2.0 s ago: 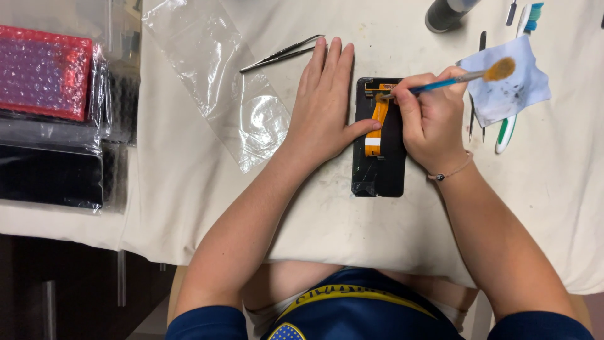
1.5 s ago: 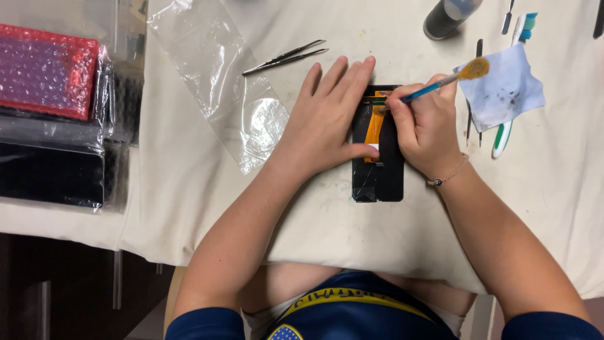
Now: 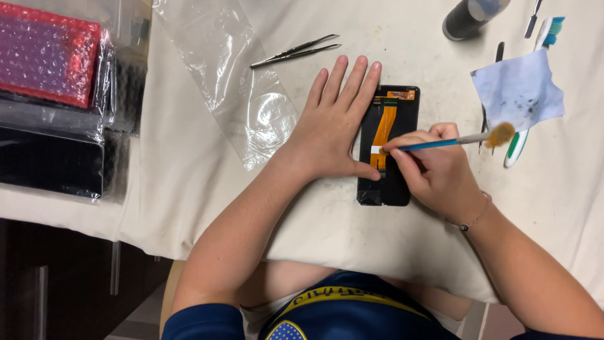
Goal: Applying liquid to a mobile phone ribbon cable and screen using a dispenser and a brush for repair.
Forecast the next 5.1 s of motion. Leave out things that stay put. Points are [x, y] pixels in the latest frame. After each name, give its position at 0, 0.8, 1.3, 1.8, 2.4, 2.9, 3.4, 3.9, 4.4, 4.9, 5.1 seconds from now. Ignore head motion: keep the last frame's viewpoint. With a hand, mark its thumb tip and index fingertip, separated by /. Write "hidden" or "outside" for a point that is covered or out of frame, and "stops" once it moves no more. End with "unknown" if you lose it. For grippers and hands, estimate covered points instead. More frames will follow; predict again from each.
blue double-ended brush: [444, 143] [417, 155] [408, 153] [408, 152] [412, 145] [426, 144] [432, 142] [454, 102] [444, 83] [427, 84] [433, 88]
left hand: [380, 181]/[377, 68] [381, 182]/[376, 67] [378, 181]/[377, 67] [375, 190]/[379, 69] [378, 187]/[379, 70] [384, 168]/[373, 71] [381, 178]/[374, 71] [380, 179]/[373, 70] [380, 180]/[364, 67] stops
right hand: [395, 150]/[387, 151] [382, 171]/[377, 169] [375, 165]/[371, 169] [376, 167]/[370, 165] [377, 167]/[369, 165] [384, 153]/[374, 154] [390, 141]/[378, 136] [402, 106]/[394, 100] [393, 89]/[385, 85] [380, 102]/[376, 97] [382, 95]/[377, 92]

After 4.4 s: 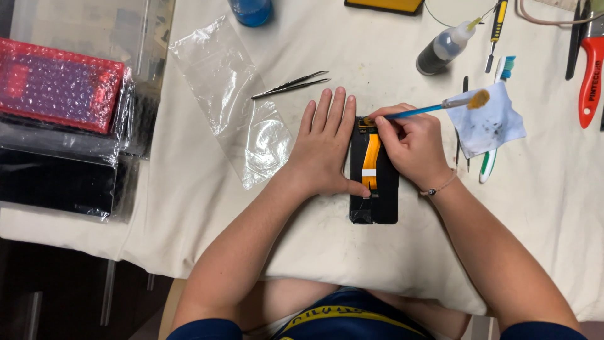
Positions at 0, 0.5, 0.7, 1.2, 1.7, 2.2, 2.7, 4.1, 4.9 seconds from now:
blue double-ended brush: [422, 110] [407, 111] [413, 115] [415, 113] [424, 97] [422, 107] [437, 107] [410, 159] [407, 162]
left hand: [372, 197]/[353, 98] [372, 197]/[350, 100] [371, 198]/[350, 101] [372, 198]/[358, 104] [373, 197]/[358, 104] [372, 197]/[359, 103] [373, 197]/[359, 104] [366, 199]/[359, 105] [364, 207]/[360, 105]
right hand: [378, 116]/[372, 113] [368, 127]/[364, 123] [369, 121]/[365, 119] [375, 119]/[370, 117] [385, 114]/[378, 116] [381, 119]/[374, 121] [394, 110]/[384, 116] [374, 167]/[364, 167] [375, 185]/[386, 198]

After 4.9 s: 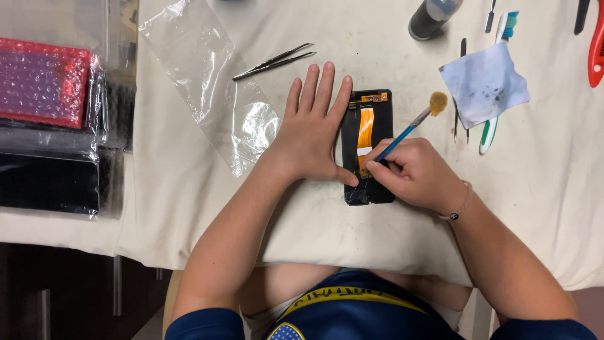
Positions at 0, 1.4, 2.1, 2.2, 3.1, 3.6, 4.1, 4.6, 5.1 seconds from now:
blue double-ended brush: [401, 137] [471, 71] [390, 93] [392, 100] [335, 99] [348, 103] [353, 104] [351, 103] [349, 99]
needle-tip dispenser bottle: [433, 16] [433, 16] [433, 16] [433, 16] [442, 6] [485, 16] [495, 22] [494, 25] outside
left hand: [359, 186]/[349, 78] [345, 84]/[349, 78] [366, 113]/[370, 67] [362, 121]/[379, 70] [333, 100]/[346, 70] [348, 104]/[353, 81] [347, 105]/[356, 83] [350, 105]/[355, 83] [353, 102]/[358, 86]
right hand: [368, 163]/[380, 176] [417, 101]/[407, 109] [382, 119]/[377, 92] [385, 113]/[378, 89] [410, 1]/outside outside outside outside [396, 8]/outside

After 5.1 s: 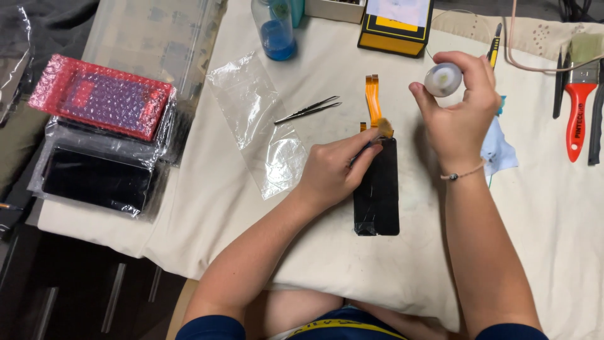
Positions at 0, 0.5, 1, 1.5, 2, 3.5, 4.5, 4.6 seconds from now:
blue double-ended brush: [371, 144] [341, 116] [435, 105] [410, 94] [401, 64] [407, 72] [441, 83] [442, 96]
left hand: [374, 146]/[380, 135] [349, 121]/[305, 77] [384, 168]/[378, 153] [394, 186]/[378, 145] [395, 194]/[377, 145] [399, 203]/[378, 145] [404, 201]/[378, 142] [403, 200]/[380, 144]
right hand: [413, 82]/[437, 65] [435, 91]/[503, 86] [399, 98]/[389, 101] [388, 103]/[385, 114] [382, 73]/[378, 80] [386, 83]/[380, 93] [394, 87]/[394, 92] [395, 103]/[395, 106]

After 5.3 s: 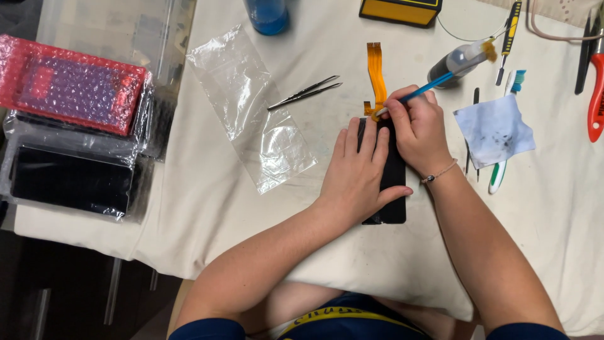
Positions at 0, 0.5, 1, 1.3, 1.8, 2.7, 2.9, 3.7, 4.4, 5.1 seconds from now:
blue double-ended brush: [430, 86] [405, 87] [413, 84] [429, 80] [445, 80] [353, 126] [349, 131] [369, 94] [400, 142] [403, 148]
needle-tip dispenser bottle: [455, 64] [455, 64] [455, 64] [455, 64] [455, 64] [455, 64] [455, 64] [455, 58] outside outside
left hand: [415, 190]/[384, 129] [413, 189]/[381, 133] [411, 186]/[384, 132] [411, 185]/[386, 131] [405, 177]/[378, 121] [364, 118]/[339, 62] [353, 115]/[350, 72] [360, 139]/[380, 89] [381, 148]/[412, 129] [379, 152]/[415, 135]
right hand: [391, 99]/[386, 105] [372, 95]/[371, 98] [377, 94]/[375, 100] [391, 95]/[388, 100] [407, 96]/[405, 102] [356, 138]/[362, 141] [373, 127]/[399, 87] [434, 64]/[463, 32] outside outside

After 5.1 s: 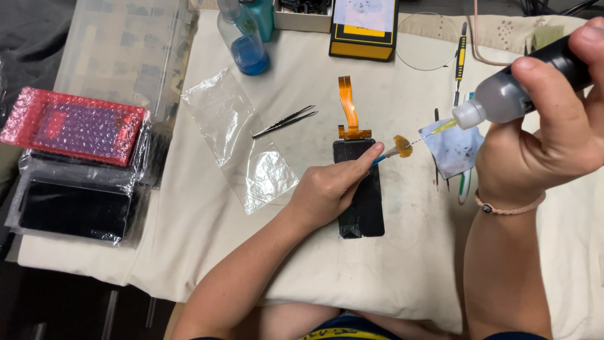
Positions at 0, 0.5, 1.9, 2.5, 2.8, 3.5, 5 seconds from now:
blue double-ended brush: [370, 165] [372, 166] [365, 155] [379, 167] [424, 137] [405, 142] [388, 140]
needle-tip dispenser bottle: [524, 90] [530, 86] [412, 90] [413, 96] stops
left hand: [352, 171]/[377, 153] [355, 170]/[379, 155] [357, 171]/[366, 137] [379, 197]/[367, 170] [349, 177]/[328, 123] [344, 205]/[331, 125] [349, 195]/[332, 135]
right hand: [523, 59]/[519, 63] [526, 56]/[529, 55] [391, 105]/[416, 78] [370, 149]/[373, 139] [392, 138]/[387, 145] [380, 138]/[375, 146] [360, 138]/[352, 140]

